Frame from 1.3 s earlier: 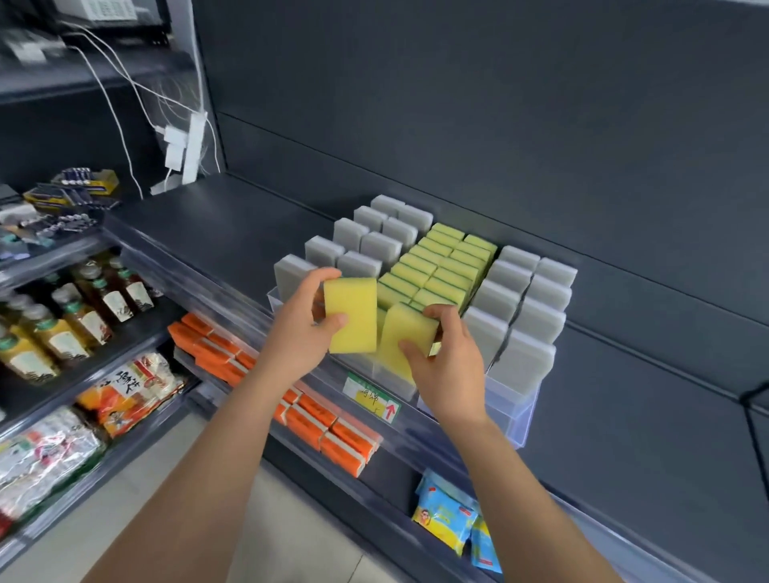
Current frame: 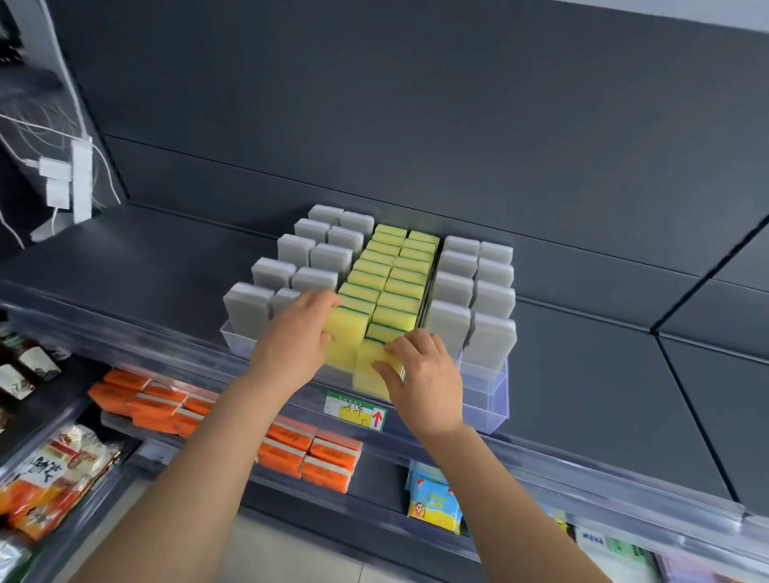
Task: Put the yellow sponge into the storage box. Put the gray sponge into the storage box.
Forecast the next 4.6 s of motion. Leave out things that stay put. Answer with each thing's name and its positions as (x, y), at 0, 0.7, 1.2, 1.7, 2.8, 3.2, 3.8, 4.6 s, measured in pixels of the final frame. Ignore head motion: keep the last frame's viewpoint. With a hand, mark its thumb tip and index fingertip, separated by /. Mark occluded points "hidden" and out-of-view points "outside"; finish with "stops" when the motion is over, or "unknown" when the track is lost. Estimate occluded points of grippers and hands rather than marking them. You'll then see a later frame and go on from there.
yellow sponge with green pad: (344, 337) (342, 355) (335, 356) stops
left hand: (331, 331)/(338, 298) (319, 365)/(334, 340) (283, 356)/(306, 309) (283, 358)/(308, 309) (643, 508)/(694, 487) outside outside outside
right hand: (379, 364)/(390, 354) (380, 358)/(384, 358) (376, 361)/(383, 351) (376, 367)/(388, 345) outside outside outside outside

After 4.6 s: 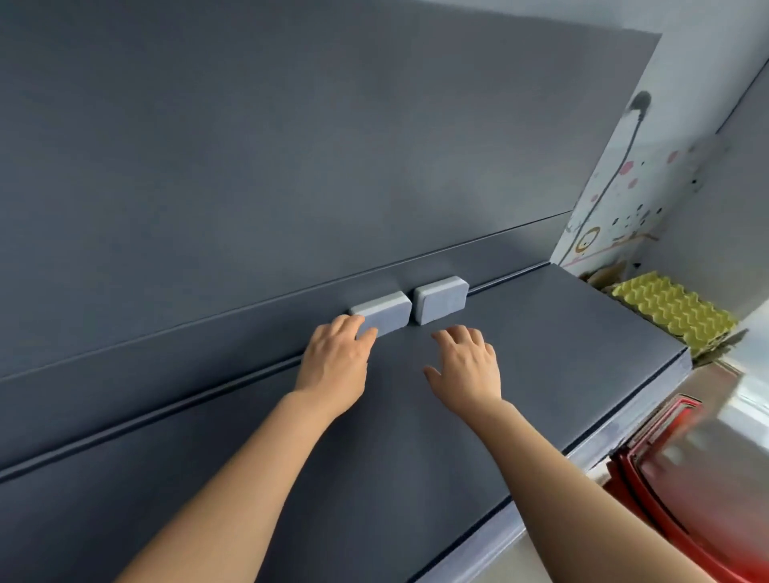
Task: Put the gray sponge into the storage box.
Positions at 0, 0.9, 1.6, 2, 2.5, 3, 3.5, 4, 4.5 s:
gray sponge: (383, 315) (382, 324) (216, 467) outside hidden hidden hidden hidden hidden
gray sponge: (441, 299) (419, 306) (269, 482) outside outside hidden hidden hidden hidden
left hand: (354, 370)/(365, 338) (370, 316)/(367, 297) (188, 456)/(246, 444) outside unknown
right hand: (425, 363)/(435, 332) (432, 313)/(428, 291) (225, 469)/(268, 421) outside outside unknown

